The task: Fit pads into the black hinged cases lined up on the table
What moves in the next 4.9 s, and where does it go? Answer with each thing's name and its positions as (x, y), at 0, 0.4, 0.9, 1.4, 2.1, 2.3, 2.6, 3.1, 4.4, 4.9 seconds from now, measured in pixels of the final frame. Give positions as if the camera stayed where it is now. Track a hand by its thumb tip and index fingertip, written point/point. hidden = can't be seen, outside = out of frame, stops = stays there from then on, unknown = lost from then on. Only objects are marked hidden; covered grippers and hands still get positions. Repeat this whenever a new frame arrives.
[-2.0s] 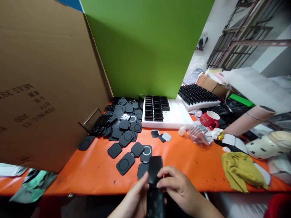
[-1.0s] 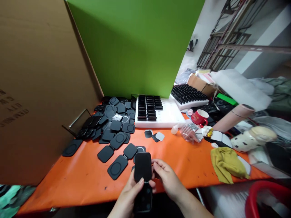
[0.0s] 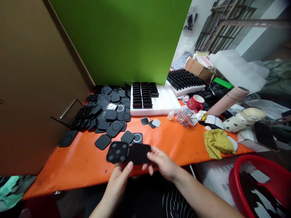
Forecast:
black hinged case with dotted black panel: (129, 153) (144, 167) (150, 158) (148, 165) (143, 170) (143, 168) (145, 168) (148, 167) (144, 169) (146, 173)
silver craft knife: hidden hidden hidden hidden hidden hidden (148, 173) (152, 176) (155, 179) (155, 180)
left hand: (130, 161)/(131, 151) (149, 173)/(153, 170) (153, 159)/(153, 150) (150, 176)/(150, 158) (145, 182)/(147, 163) (143, 181)/(142, 158) (147, 180)/(145, 158) (147, 181)/(148, 160) (144, 175)/(147, 165) (147, 177)/(150, 168)
right hand: (147, 154)/(142, 154) (175, 183)/(174, 189) (191, 164)/(192, 172) (155, 162)/(153, 168) (148, 169)/(149, 179) (147, 169)/(145, 177) (144, 176)/(145, 177) (146, 176)/(149, 181) (149, 166)/(148, 177) (149, 171)/(150, 183)

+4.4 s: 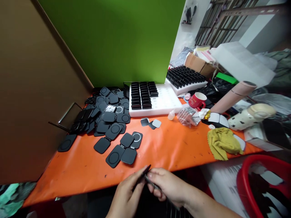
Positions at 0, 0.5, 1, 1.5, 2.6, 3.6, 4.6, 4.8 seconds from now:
black hinged case with dotted black panel: (143, 175) (145, 178) (148, 171) (150, 177) (148, 179) (149, 173) (164, 183) (157, 171)
silver craft knife: (156, 186) (155, 186) (155, 186) (155, 187) (169, 194) (169, 189) (182, 203) (177, 171)
left hand: (144, 181)/(147, 170) (146, 183)/(150, 173) (146, 184)/(150, 167) (150, 191)/(151, 170) (148, 176)/(150, 168) (149, 175)/(152, 167) (161, 191)/(169, 175) (154, 162)/(154, 156)
right hand: (148, 172)/(148, 183) (149, 177)/(151, 190) (150, 175)/(151, 186) (146, 187)/(151, 193) (161, 164)/(155, 179) (161, 162)/(157, 174) (169, 172)/(169, 182) (168, 173)/(167, 176)

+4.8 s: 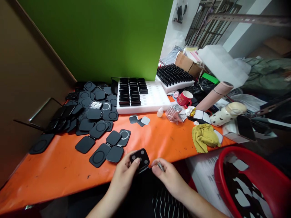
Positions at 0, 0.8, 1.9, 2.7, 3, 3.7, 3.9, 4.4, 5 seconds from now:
black hinged case with dotted black panel: (142, 168) (163, 137) stops
black hinged case with silver panel: (106, 147) (106, 146) (127, 174) (129, 164) (131, 162) (133, 164) (134, 171) (137, 166) (126, 174)
silver craft knife: (161, 167) (175, 142) (141, 149) (132, 161) (137, 168) (137, 172) (138, 171) (142, 170) (148, 181)
left hand: (139, 159)/(140, 154) (102, 158)/(96, 147) (122, 179)/(136, 173) (128, 176)/(128, 155) (131, 180)/(134, 161) (135, 183)/(139, 167) (135, 188)/(138, 164) (127, 194)/(135, 167) (129, 177)/(134, 166)
right hand: (153, 169)/(152, 172) (169, 135)/(172, 144) (135, 152)/(135, 152) (130, 167)/(133, 166) (129, 171)/(135, 173) (131, 174)/(134, 177) (133, 166)/(134, 176) (136, 168)/(138, 177) (139, 162)/(135, 173)

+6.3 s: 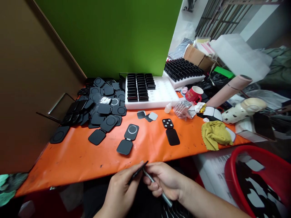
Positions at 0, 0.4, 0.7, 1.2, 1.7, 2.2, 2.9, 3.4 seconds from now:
black hinged case with silver panel: (139, 171) (136, 179) (130, 179) (128, 182) (105, 169) (123, 146) (128, 142) (128, 142)
black hinged case with white ring: (128, 140) (128, 140) (128, 140) (128, 140) (128, 140) (141, 136) (126, 164) (135, 161)
silver craft knife: (157, 187) (155, 194) (151, 203) (148, 197) (143, 180) (152, 167) (149, 182) (138, 157)
left hand: (140, 175)/(145, 164) (135, 183)/(142, 170) (129, 186)/(135, 173) (126, 189)/(133, 176) (104, 159)/(104, 156) (121, 134)/(116, 127) (125, 157)/(132, 156) (136, 171)/(136, 152)
right hand: (145, 170)/(144, 175) (141, 166)/(141, 175) (136, 167)/(138, 179) (135, 168)/(133, 181) (136, 155)/(132, 162) (142, 145)/(146, 150) (148, 160)/(141, 171) (139, 158)/(139, 164)

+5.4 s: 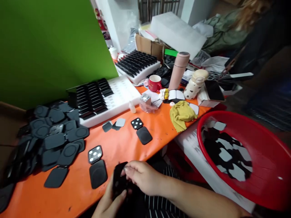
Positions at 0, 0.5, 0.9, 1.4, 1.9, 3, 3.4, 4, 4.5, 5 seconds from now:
black hinged case with silver panel: (97, 166) (97, 166) (97, 166) (97, 166) (97, 166) (97, 166) (97, 166) (94, 168) (93, 167) (90, 168)
black hinged case with white ring: (121, 182) (124, 178) (104, 187) (104, 200) (88, 202) (103, 182) (103, 180) (112, 157) (108, 158) (108, 156)
silver craft knife: hidden hidden (118, 183) (121, 199) (108, 213) (120, 183) (119, 181) (120, 155) (115, 147) (122, 149)
left hand: (122, 187)/(119, 169) (119, 198)/(124, 176) (106, 185)/(112, 171) (98, 216)/(106, 187) (88, 195)/(96, 202) (93, 174)/(100, 168) (92, 173)/(96, 169) (93, 171)/(88, 158) (107, 174)/(102, 158) (55, 175)/(51, 164)
right hand: (127, 167)/(123, 177) (121, 180)/(124, 187) (111, 166)/(108, 180) (107, 182)/(109, 194) (100, 190)/(94, 209) (109, 188)/(123, 189) (109, 185)/(122, 186) (112, 161)/(121, 165) (106, 149)/(118, 154) (113, 151)/(123, 155)

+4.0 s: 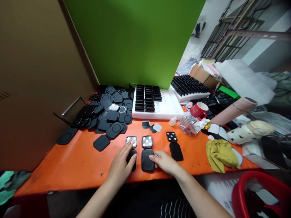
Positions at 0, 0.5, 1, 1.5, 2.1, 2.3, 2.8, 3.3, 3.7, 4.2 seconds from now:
black hinged case: (108, 137) (108, 137) (112, 136) (126, 170) (130, 167) (134, 169) (136, 171) (137, 166) stops
silver craft knife: (157, 156) (163, 147) (162, 152) (151, 165) (140, 161) (141, 163) (141, 168) (142, 174) (144, 168) (141, 175)
left hand: (136, 154)/(134, 141) (140, 164)/(142, 148) (109, 140)/(109, 130) (123, 170)/(130, 161) (135, 172)/(137, 162) (138, 177)/(139, 158) (138, 182)/(136, 159) (143, 176)/(142, 160) (142, 176)/(139, 156) (142, 174)/(139, 157)
right hand: (150, 156)/(154, 164) (156, 144)/(161, 154) (155, 149)/(160, 157) (145, 162)/(144, 168) (143, 162)/(140, 166) (142, 165)/(143, 170) (144, 169)/(144, 173) (139, 176)/(142, 179) (139, 179)/(145, 174) (139, 178)/(141, 179)

